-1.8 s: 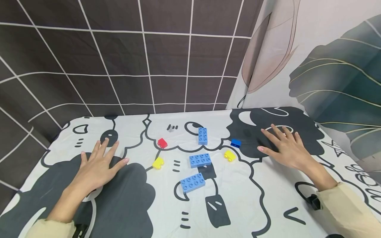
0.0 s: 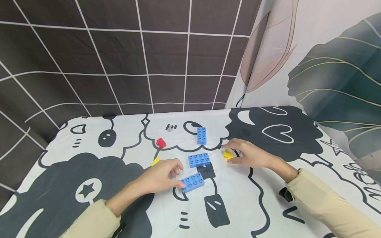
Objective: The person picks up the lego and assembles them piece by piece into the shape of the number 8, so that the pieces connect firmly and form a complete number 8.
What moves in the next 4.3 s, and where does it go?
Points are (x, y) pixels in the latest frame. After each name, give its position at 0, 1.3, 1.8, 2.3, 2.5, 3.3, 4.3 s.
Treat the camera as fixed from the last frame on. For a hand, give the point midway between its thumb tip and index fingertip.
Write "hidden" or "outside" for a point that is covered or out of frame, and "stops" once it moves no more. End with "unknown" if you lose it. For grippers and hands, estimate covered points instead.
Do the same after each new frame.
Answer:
small yellow brick: (229, 155) (226, 156) (212, 167) (204, 175) stops
right hand: (228, 157) (227, 160) (214, 169) (205, 177) stops

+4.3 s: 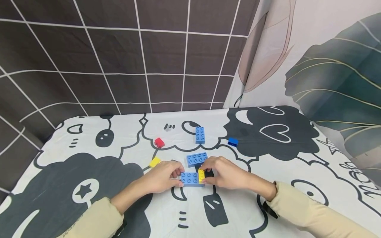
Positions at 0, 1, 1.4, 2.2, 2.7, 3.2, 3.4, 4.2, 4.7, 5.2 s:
small yellow brick: (155, 162) (156, 162) (155, 163) (167, 166) (181, 174) (184, 175) stops
left hand: (185, 180) (160, 165) (160, 166) (169, 167) (184, 175) (187, 177) stops

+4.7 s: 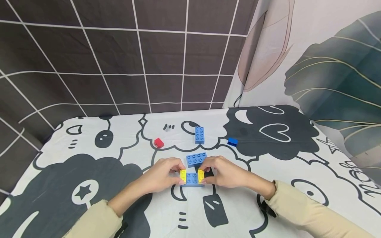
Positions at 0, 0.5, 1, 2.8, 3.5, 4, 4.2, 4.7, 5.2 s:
light blue 2x4 brick: (196, 159) (196, 159) (196, 159) (197, 159) (199, 160) (200, 159) (199, 159) (198, 165) (194, 171)
right hand: (203, 180) (203, 180) (203, 179) (206, 160) (206, 161) (207, 160) (207, 160) (207, 166) (202, 172)

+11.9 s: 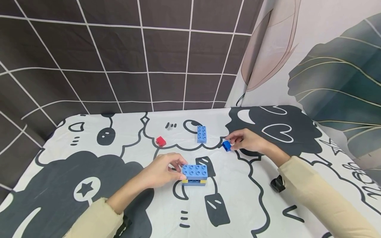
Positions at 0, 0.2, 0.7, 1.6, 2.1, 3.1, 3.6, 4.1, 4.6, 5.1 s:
small dark blue brick: (227, 145) (227, 145) (227, 146) (216, 156) (207, 165) (205, 167) stops
right hand: (232, 145) (231, 146) (231, 147) (220, 158) (209, 166) (205, 169) stops

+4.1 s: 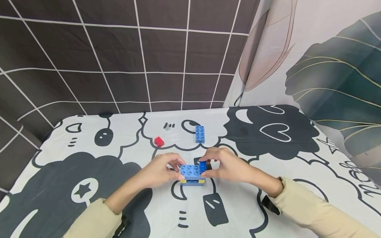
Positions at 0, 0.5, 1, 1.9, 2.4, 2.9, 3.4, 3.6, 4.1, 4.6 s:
small red brick: (159, 141) (159, 141) (159, 141) (159, 141) (159, 142) (159, 141) (159, 142) (162, 144) (174, 160) (181, 168)
left hand: (186, 174) (187, 173) (187, 173) (168, 149) (159, 141) (160, 142) (160, 143) (162, 144) (178, 160) (185, 170)

